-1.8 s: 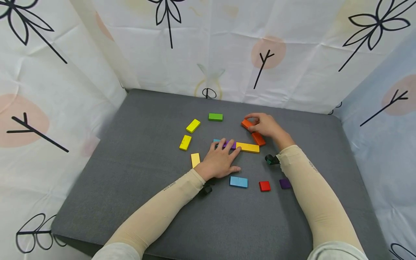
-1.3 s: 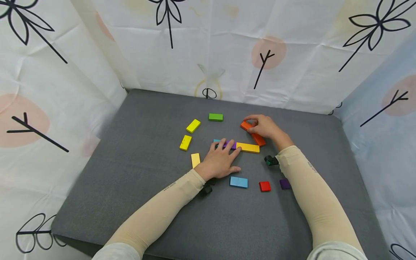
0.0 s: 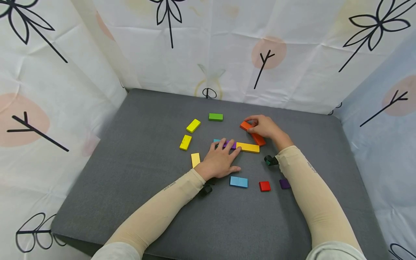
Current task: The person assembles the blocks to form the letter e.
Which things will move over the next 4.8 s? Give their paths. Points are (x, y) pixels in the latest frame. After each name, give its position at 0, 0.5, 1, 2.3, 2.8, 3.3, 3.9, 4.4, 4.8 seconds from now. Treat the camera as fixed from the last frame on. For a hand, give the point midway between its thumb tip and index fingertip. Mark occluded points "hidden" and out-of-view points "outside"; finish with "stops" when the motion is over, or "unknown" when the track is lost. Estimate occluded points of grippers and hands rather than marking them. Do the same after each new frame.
right hand: (246, 125) (246, 125) (251, 122) (239, 148) (236, 153) stops

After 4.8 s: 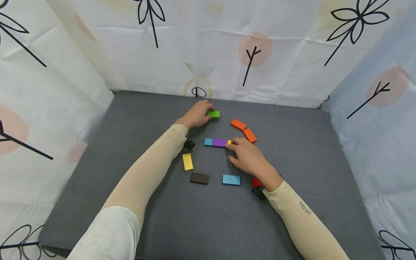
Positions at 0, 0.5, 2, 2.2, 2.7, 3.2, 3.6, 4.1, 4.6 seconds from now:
green block: (213, 114) (218, 116) (224, 120) stops
left hand: (212, 114) (218, 115) (224, 120) (224, 119) (224, 120) (225, 119) (219, 115) (198, 111) (183, 121)

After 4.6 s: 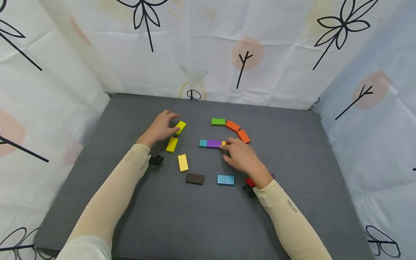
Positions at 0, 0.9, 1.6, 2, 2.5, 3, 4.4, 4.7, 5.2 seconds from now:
bright yellow block: (179, 128) (180, 128) (188, 123) (196, 123) (201, 124) stops
left hand: (178, 123) (181, 126) (189, 122) (197, 122) (201, 123) (204, 123) (205, 123) (205, 124) (200, 121)

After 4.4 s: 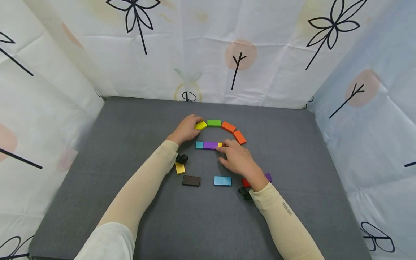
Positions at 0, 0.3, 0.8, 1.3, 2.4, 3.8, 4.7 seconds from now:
bright yellow block: (169, 149) (169, 149) (169, 149) (169, 149) (168, 147) (174, 142) (187, 137)
left hand: (201, 125) (201, 125) (196, 122) (185, 122) (169, 145) (174, 144) (187, 138)

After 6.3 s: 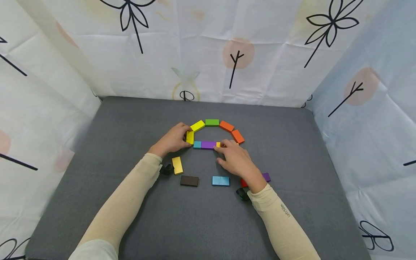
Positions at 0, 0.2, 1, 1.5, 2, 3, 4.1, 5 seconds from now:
pale yellow block: (177, 165) (177, 165) (177, 165) (177, 165) (177, 165) (183, 158) (189, 151) (189, 151)
left hand: (190, 138) (190, 138) (179, 144) (174, 162) (175, 167) (182, 159) (187, 152) (187, 154)

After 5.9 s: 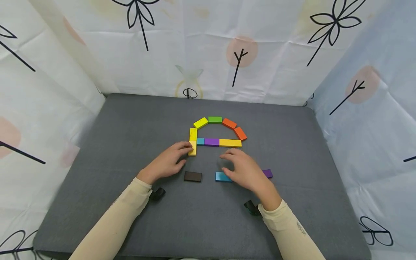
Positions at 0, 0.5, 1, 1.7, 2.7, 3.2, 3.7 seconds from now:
light blue rectangular block: (224, 176) (224, 176) (223, 177) (218, 170) (208, 163) (204, 163) (199, 162)
right hand: (221, 165) (219, 178) (220, 179) (215, 172) (205, 165) (200, 165) (197, 164)

